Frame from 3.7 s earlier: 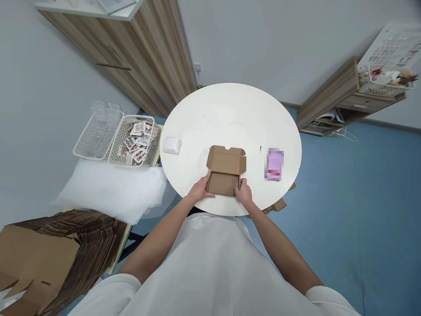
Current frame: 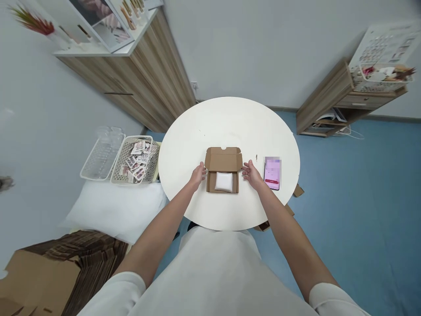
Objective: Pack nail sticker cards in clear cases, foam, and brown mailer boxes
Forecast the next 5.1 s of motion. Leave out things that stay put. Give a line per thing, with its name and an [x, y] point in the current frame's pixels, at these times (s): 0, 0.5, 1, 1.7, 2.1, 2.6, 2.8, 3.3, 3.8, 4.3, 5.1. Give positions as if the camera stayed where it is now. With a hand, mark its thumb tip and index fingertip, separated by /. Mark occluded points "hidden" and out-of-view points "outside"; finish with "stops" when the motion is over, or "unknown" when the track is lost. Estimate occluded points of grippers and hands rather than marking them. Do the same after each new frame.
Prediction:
brown cardboard mailer box: [223, 170] [221, 169] [216, 180] [210, 193] [209, 194] [204, 201] [203, 201] [203, 204] [207, 200] [214, 205] [279, 227]
left hand: [201, 162]/[206, 166] [194, 161]/[208, 165] [191, 167]/[202, 168] [199, 200]/[201, 192] [198, 210]/[197, 189] [191, 198]/[193, 199] [192, 196]/[194, 193] [188, 195]/[194, 188] [193, 200]/[197, 191] [203, 206]/[201, 194] [264, 227]/[264, 207]
right hand: [250, 160]/[242, 163] [246, 161]/[235, 162] [242, 172]/[232, 170] [217, 204]/[222, 198] [214, 211]/[224, 198] [220, 208]/[223, 197] [218, 204]/[216, 206] [219, 208]/[222, 198] [218, 209]/[227, 198] [222, 219]/[230, 210] unknown

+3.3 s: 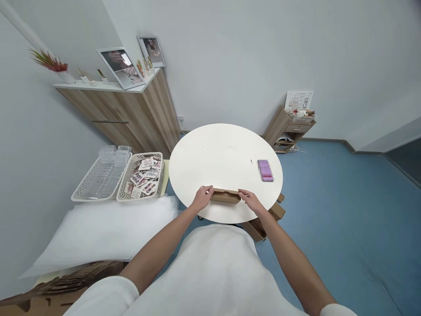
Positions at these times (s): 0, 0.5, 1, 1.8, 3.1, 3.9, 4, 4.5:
brown cardboard mailer box: [226, 196] [227, 194] [231, 199] [283, 204] hidden hidden hidden hidden
left hand: [213, 189]/[213, 186] [215, 196]/[215, 190] [222, 202]/[216, 195] [275, 206]/[268, 193] [232, 204]/[229, 198] [146, 230]/[144, 226] [143, 224]/[141, 221] [139, 190]/[131, 191]
right hand: [241, 193]/[238, 189] [239, 196]/[241, 190] [243, 205]/[245, 201] unknown

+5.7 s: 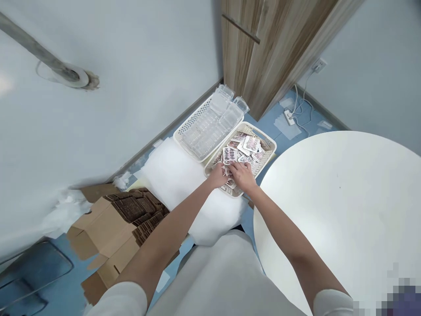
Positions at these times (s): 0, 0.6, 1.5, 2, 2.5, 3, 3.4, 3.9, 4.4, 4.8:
nail sticker card: [228, 174] [234, 203] outside outside [334, 295] [290, 240] [273, 223] [277, 221] [278, 201] [279, 201]
left hand: [229, 179]/[225, 165] [226, 208]/[226, 199] [327, 314]/[321, 303] outside/[340, 307] [330, 301]/[327, 281] [284, 248]/[287, 233] [267, 227]/[270, 217] [268, 227]/[270, 213] [269, 211]/[270, 195] [269, 210]/[270, 194]
right hand: [232, 174]/[228, 168] [241, 210]/[243, 204] outside outside [355, 315]/[345, 297] [290, 255]/[301, 238] [273, 234]/[283, 220] [279, 239]/[287, 227] [277, 219]/[288, 208] [277, 218]/[288, 207]

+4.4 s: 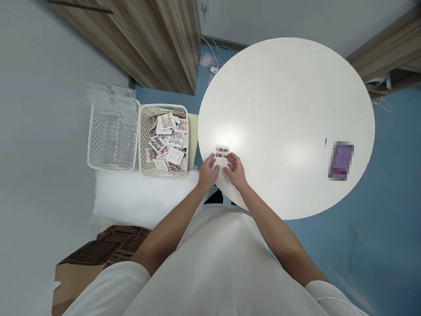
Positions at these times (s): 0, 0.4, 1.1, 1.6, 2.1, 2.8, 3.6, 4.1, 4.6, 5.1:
clear hinged plastic case: hidden hidden hidden hidden hidden [117, 111] [114, 138] [173, 225] [247, 235] [310, 215]
left hand: [218, 166]/[214, 153] [217, 166]/[213, 153] [219, 191]/[209, 178] [193, 215]/[188, 204] [150, 202]/[141, 191] [126, 124]/[114, 113] [117, 146]/[103, 138] [162, 228]/[147, 206] [240, 226]/[234, 209] [315, 224]/[310, 209]
right hand: [225, 168]/[231, 153] [225, 167]/[231, 152] [241, 193]/[239, 181] [209, 203]/[208, 195] [163, 192]/[165, 180] [124, 121]/[130, 109] [122, 147]/[126, 128] [189, 227]/[192, 210] [257, 250]/[257, 231] [311, 228]/[312, 215]

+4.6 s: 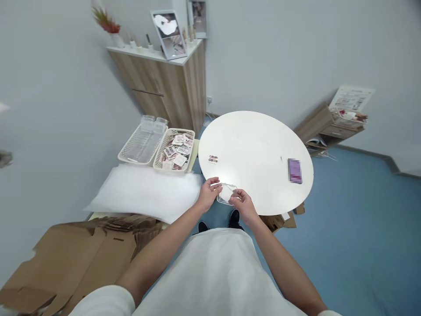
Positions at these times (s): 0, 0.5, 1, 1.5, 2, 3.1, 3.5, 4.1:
clear hinged plastic case: [227, 194] [268, 182] [275, 180] [275, 181] [275, 180] [265, 180] [258, 183] [254, 176]
left hand: [222, 186]/[218, 179] [271, 185]/[269, 181] [275, 184]/[265, 172] [275, 190]/[270, 172] [276, 190]/[271, 173] [265, 195]/[257, 179] [256, 196]/[251, 182] [250, 188]/[249, 182]
right hand: [233, 197]/[234, 192] [271, 190]/[270, 184] [283, 184]/[281, 183] [282, 193]/[280, 176] [282, 191]/[280, 178] [273, 187]/[271, 181] [264, 193]/[262, 184] [262, 187]/[259, 181]

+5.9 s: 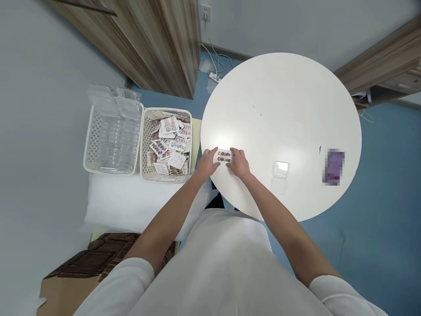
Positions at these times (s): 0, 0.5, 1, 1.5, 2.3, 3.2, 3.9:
nail sticker card: [224, 156] [223, 157] [255, 177] [279, 186] [279, 185] [278, 214] [290, 218]
clear hinged plastic case: [280, 177] [280, 177] [280, 177] [280, 177] [281, 179] [281, 205] [290, 216]
left hand: [219, 163]/[217, 149] [219, 165]/[217, 151] [248, 186]/[247, 170] [272, 193]/[274, 179] [269, 191]/[265, 178] [270, 213]/[267, 200] [279, 212]/[278, 205]
right hand: [228, 165]/[230, 150] [229, 165]/[229, 152] [258, 187]/[260, 169] [280, 194]/[282, 179] [281, 196]/[285, 180] [296, 205]/[289, 194] [306, 217]/[300, 206]

